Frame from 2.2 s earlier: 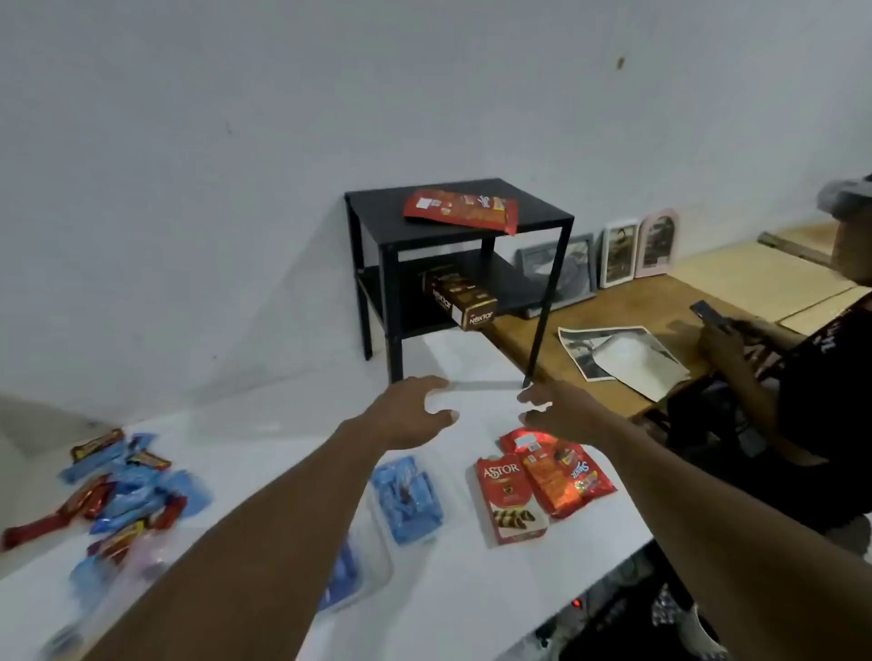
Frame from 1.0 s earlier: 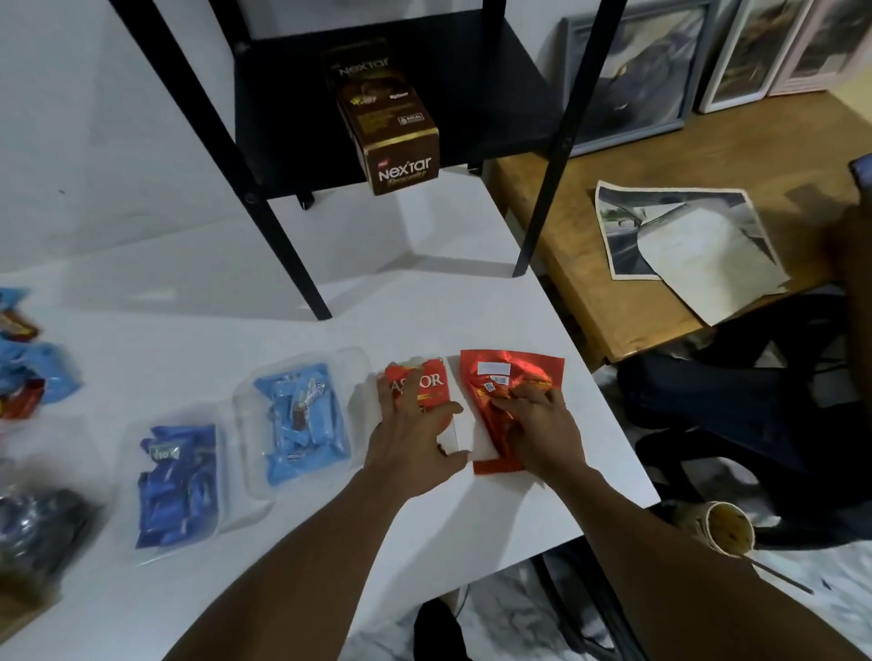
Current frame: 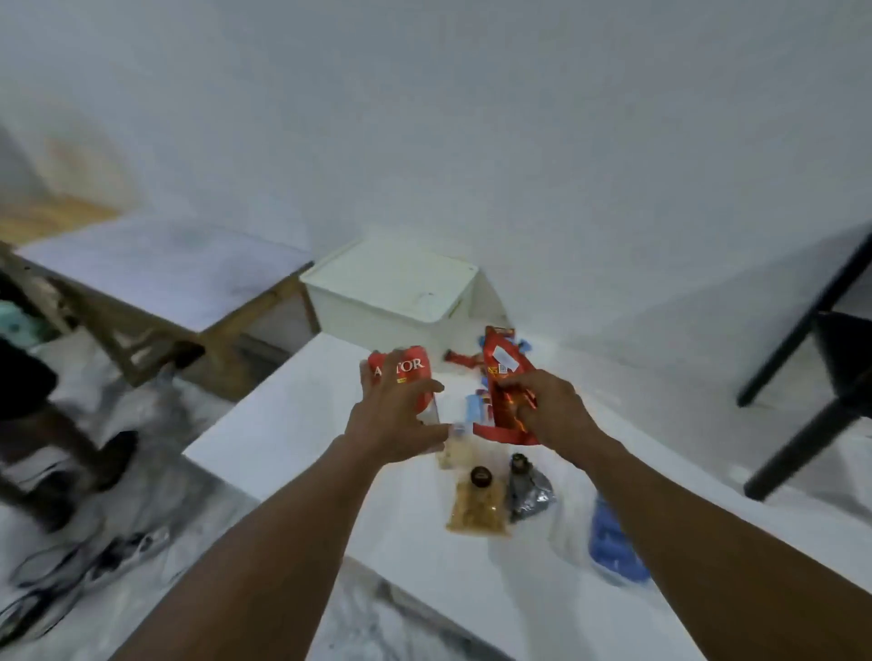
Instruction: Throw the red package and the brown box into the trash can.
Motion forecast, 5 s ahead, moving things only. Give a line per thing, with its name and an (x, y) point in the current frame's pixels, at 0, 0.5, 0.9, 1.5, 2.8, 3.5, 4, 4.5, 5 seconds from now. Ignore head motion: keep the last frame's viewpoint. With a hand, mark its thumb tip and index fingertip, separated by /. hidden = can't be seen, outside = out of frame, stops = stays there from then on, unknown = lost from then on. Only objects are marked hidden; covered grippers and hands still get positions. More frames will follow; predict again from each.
red Astor wafer box: (403, 382) (50, 656) outside outside stops
red snack pouch: (505, 388) (178, 535) outside outside stops
left hand: (454, 431)/(439, 387) (113, 626)/(74, 602) outside outside (551, 401)/(545, 380) outside outside outside outside
right hand: (523, 412)/(501, 385) (189, 542)/(153, 540) outside outside (608, 398)/(593, 386) outside outside outside outside

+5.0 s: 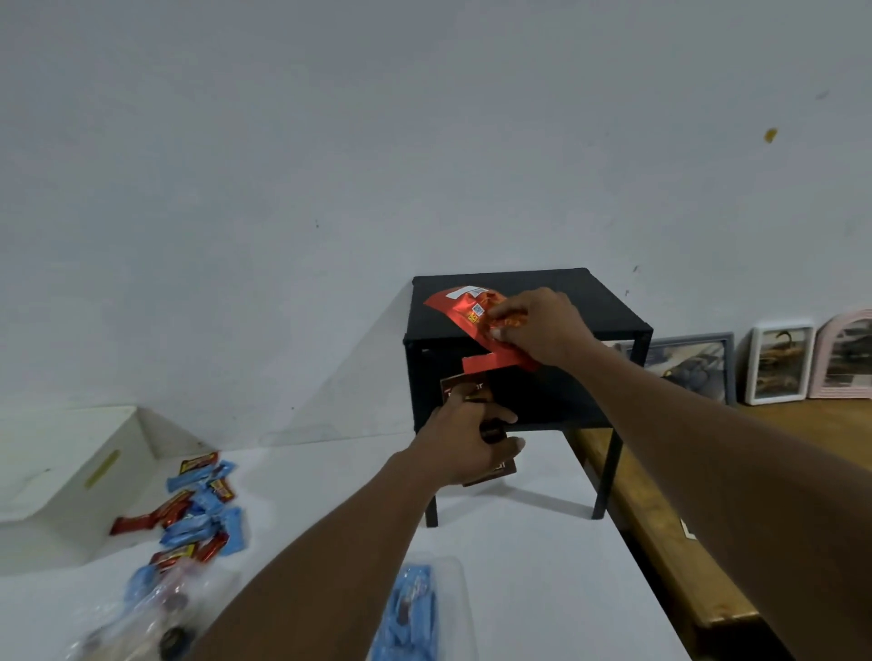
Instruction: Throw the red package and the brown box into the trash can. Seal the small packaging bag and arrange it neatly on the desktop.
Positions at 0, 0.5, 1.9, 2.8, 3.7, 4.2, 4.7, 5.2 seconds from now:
red snack pouch: (481, 323) (15, 477) outside hidden hidden hidden hidden hidden
brown Nextar box: (477, 428) (7, 609) hidden hidden hidden hidden hidden hidden
left hand: (523, 442)/(515, 421) (98, 596)/(113, 551) outside unknown
right hand: (489, 331)/(483, 313) (107, 454)/(101, 431) outside unknown

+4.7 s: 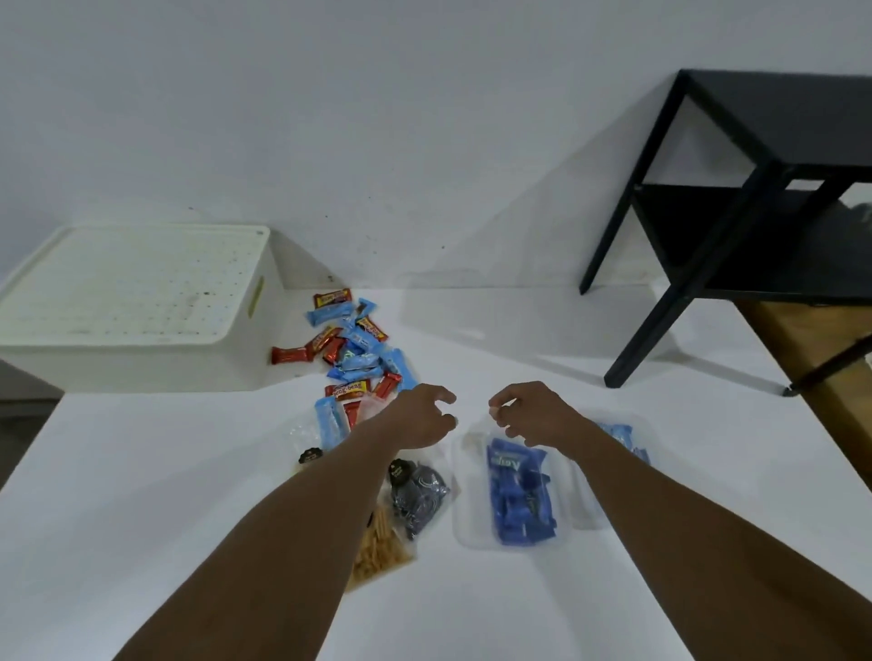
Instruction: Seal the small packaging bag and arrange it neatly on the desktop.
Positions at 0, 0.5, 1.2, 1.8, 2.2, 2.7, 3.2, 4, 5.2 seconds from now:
clear bag of golden snack sticks: (377, 542) (377, 542) (377, 542) (352, 528) (338, 396) (350, 340) (322, 318) (322, 308) (325, 296)
left hand: (456, 420)/(454, 404) (493, 457)/(495, 443) (419, 405)/(422, 399) (329, 474)/(325, 467) (324, 358)/(325, 355) (316, 283)/(320, 289) (306, 248)/(309, 259) (317, 234)/(309, 247) (305, 221)/(314, 257)
right hand: (494, 411)/(493, 414) (530, 446)/(526, 438) (467, 404)/(465, 405) (370, 462)/(362, 459) (352, 354)/(358, 357) (364, 269)/(371, 282) (335, 250)/(344, 263) (345, 231)/(349, 242) (332, 223)/(334, 235)

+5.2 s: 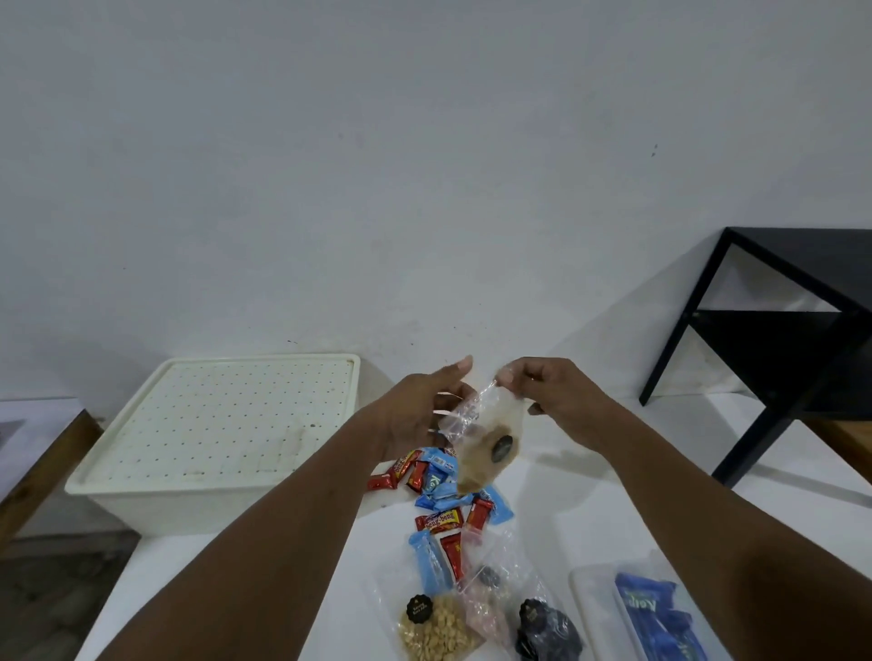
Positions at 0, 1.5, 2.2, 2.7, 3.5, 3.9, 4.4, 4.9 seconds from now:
clear bag of golden snack sticks: (486, 439) (524, 426) (549, 406) stops
clear bag of dark snacks: (546, 630) (546, 630) hidden hidden (538, 632) (542, 518) (517, 447) (498, 441)
left hand: (479, 373)/(478, 403) (502, 402)/(515, 391) (537, 389)/(544, 379) (535, 408)/(531, 399) (499, 579)/(493, 566) (500, 470)/(490, 476) (488, 396)/(484, 403) (477, 380)/(467, 386)
right hand: (497, 373)/(492, 382) (545, 360)/(545, 369) (570, 378)/(565, 372) (579, 402)/(571, 398) (522, 574)/(525, 570) (550, 472)/(556, 477) (536, 384)/(539, 402) (508, 370)/(519, 392)

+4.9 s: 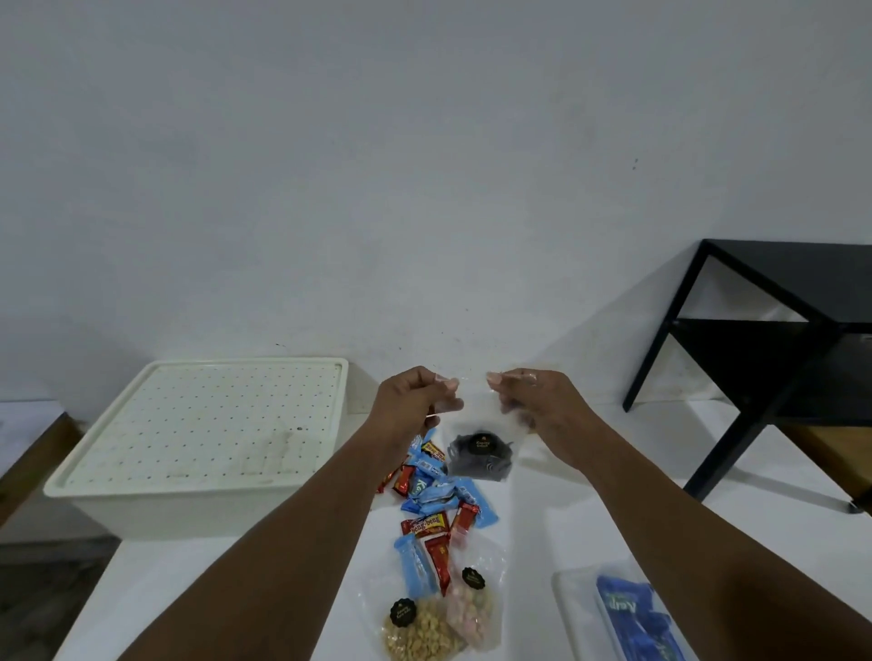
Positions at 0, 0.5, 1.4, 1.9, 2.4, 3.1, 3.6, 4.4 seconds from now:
clear bag of dark snacks: (480, 444) (467, 442) (469, 463) (461, 438) (486, 423) (517, 425) (509, 396) (491, 401)
left hand: (459, 384)/(449, 390) (459, 365)/(448, 378) (463, 384)/(463, 406) (487, 394)/(479, 408) (467, 413)/(486, 420) (493, 428)/(507, 415) (487, 408)/(493, 394) (470, 516)/(469, 513)
right hand: (489, 375)/(500, 395) (483, 374)/(484, 385) (474, 389)/(474, 390) (493, 380)/(493, 396) (515, 375)/(512, 385) (535, 409)/(528, 402) (521, 396)/(512, 383) (496, 489)/(491, 488)

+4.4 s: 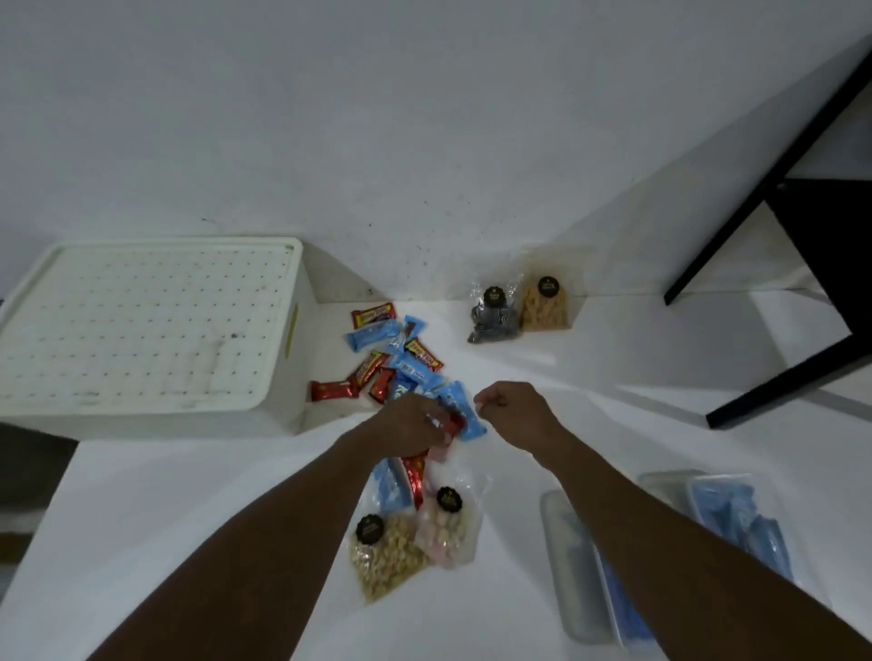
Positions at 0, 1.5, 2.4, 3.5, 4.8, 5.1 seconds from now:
clear bag of pink snacks: (447, 515) (456, 386) (435, 379) (443, 380) (446, 387) (457, 387)
left hand: (445, 440)/(446, 434) (414, 348)/(406, 360) (398, 324)/(400, 340) (398, 341)/(403, 346) (397, 340)/(400, 354) (416, 352)/(418, 380)
right hand: (482, 410)/(475, 408) (469, 337)/(473, 350) (443, 338)/(446, 353) (431, 341)/(435, 349) (443, 342)/(455, 363) (446, 343)/(444, 345)

